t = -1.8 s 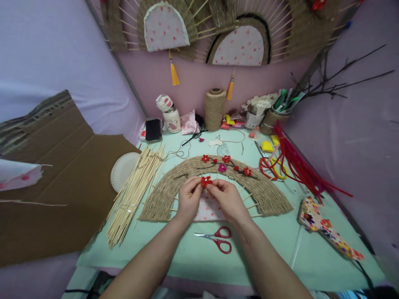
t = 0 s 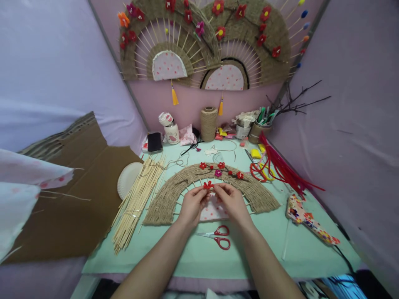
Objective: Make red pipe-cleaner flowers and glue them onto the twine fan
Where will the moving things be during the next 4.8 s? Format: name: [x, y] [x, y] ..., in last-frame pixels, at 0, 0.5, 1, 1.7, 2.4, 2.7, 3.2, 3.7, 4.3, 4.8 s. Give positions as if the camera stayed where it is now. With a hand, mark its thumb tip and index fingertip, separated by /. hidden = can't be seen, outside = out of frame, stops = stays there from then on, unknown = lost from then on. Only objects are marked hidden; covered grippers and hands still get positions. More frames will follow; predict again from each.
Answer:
red pipe-cleaner flower: [208, 186] [207, 185] [212, 186] [211, 186] [210, 189] [211, 190] [214, 193] [212, 195] [211, 197] [208, 199]
left hand: [208, 188]/[209, 188] [209, 189]/[208, 190] [213, 189]/[211, 189] [209, 189]/[209, 192] [205, 192]/[208, 195] [205, 195]/[208, 196] [211, 194]/[210, 191] [211, 197]/[206, 192] [215, 200]/[207, 193] [209, 200]/[206, 192]
right hand: [213, 185]/[213, 188] [212, 191]/[209, 190] [215, 190]/[212, 193] [214, 190]/[213, 192] [215, 191]/[218, 189] [212, 194]/[213, 194] [217, 193]/[216, 195] [216, 196]/[214, 198] [217, 199]/[214, 200] [216, 201]/[214, 198]

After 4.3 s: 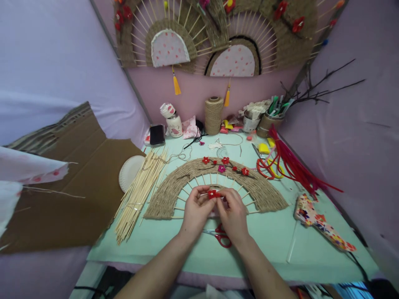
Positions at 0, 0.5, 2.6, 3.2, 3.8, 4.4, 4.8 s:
red pipe-cleaner flower: [213, 194] [209, 196] [186, 167] [205, 188] [206, 191] [205, 192] [201, 187]
floral-patterned glue gun: [319, 222] [319, 222] [314, 213] [241, 203] stops
left hand: [217, 197]/[208, 189] [211, 198]/[207, 189] [186, 170]/[184, 162] [206, 190]/[205, 178] [205, 191]/[206, 180] [205, 192]/[206, 181] [202, 187]/[201, 177]
right hand: [219, 196]/[215, 197] [218, 199]/[215, 196] [307, 226]/[293, 220] [233, 212]/[241, 234] [229, 212]/[241, 235] [229, 211]/[239, 232] [232, 211]/[242, 232]

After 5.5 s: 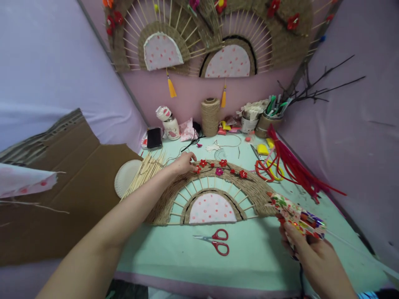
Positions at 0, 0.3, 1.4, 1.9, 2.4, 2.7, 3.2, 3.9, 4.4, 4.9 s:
floral-patterned glue gun: [297, 216] [301, 217] [307, 221] [312, 222] [315, 223] [319, 230] stops
left hand: [197, 169]/[195, 161] [197, 170]/[197, 162] [196, 172]/[199, 163] [191, 172]/[193, 167] [194, 172]/[193, 168] [192, 172]/[197, 169] [195, 173]/[199, 175] [193, 173]/[198, 174] [194, 173]/[198, 171] unknown
right hand: [283, 222]/[282, 241] [286, 222]/[288, 241] [292, 226]/[296, 246] unknown

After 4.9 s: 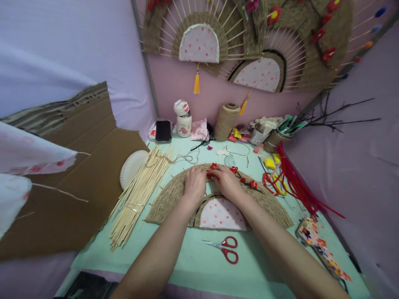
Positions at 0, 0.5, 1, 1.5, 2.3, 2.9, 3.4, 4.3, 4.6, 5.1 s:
right hand: [214, 174]/[208, 175] [214, 174]/[209, 175] [214, 172]/[210, 170] [212, 173]/[207, 169] [211, 173]/[210, 174] [241, 185]/[243, 191] [226, 188]/[222, 186] [217, 176]/[213, 173] [216, 176]/[213, 174] [215, 172]/[213, 175]

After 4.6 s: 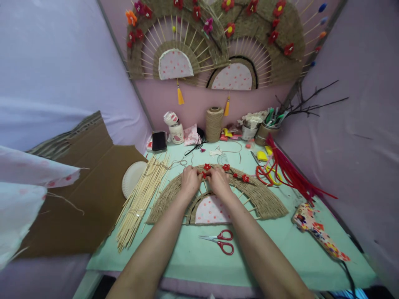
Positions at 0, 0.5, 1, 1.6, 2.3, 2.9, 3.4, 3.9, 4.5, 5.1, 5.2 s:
twine fan with dotted fabric center: [214, 192] [214, 192] [214, 192] [214, 192] [214, 192] [214, 192] [214, 192] [215, 193] [220, 194] [216, 135] [214, 136]
left hand: [201, 173]/[199, 175] [201, 174]/[199, 175] [201, 175]/[199, 174] [198, 179]/[198, 172] [199, 177]/[202, 170] [200, 191]/[197, 177] [174, 235]/[172, 222] [167, 215]/[174, 220] [156, 220]/[163, 210] [193, 171]/[192, 168] [195, 168]/[193, 164]
right hand: [208, 176]/[206, 175] [207, 172]/[207, 176] [210, 172]/[209, 175] [221, 183]/[220, 182] [228, 200]/[227, 199] [238, 209]/[235, 204] [269, 235]/[268, 223] [271, 219]/[272, 218] [296, 222]/[286, 206] [281, 159]/[275, 152] [274, 157]/[268, 151]

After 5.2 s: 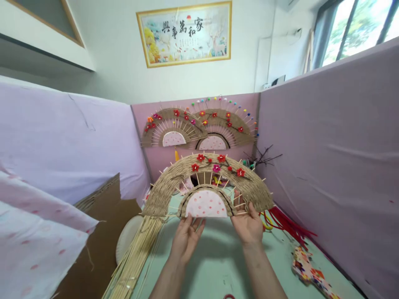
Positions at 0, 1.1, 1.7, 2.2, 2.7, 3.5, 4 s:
twine fan with dotted fabric center: [206, 185] [207, 180] [202, 184] [198, 197] [202, 201] [215, 195] [213, 196]
left hand: [192, 215]/[191, 212] [196, 200]/[196, 197] [192, 205]/[191, 202] [188, 220]/[188, 218] [191, 224]/[190, 220] [197, 225]/[197, 231] [198, 228]/[195, 223]
right hand: [249, 200]/[244, 195] [222, 210]/[220, 205] [221, 214]/[221, 209] [211, 221]/[213, 218] [209, 219]/[211, 218] [221, 214]/[223, 215] [220, 215]/[222, 216]

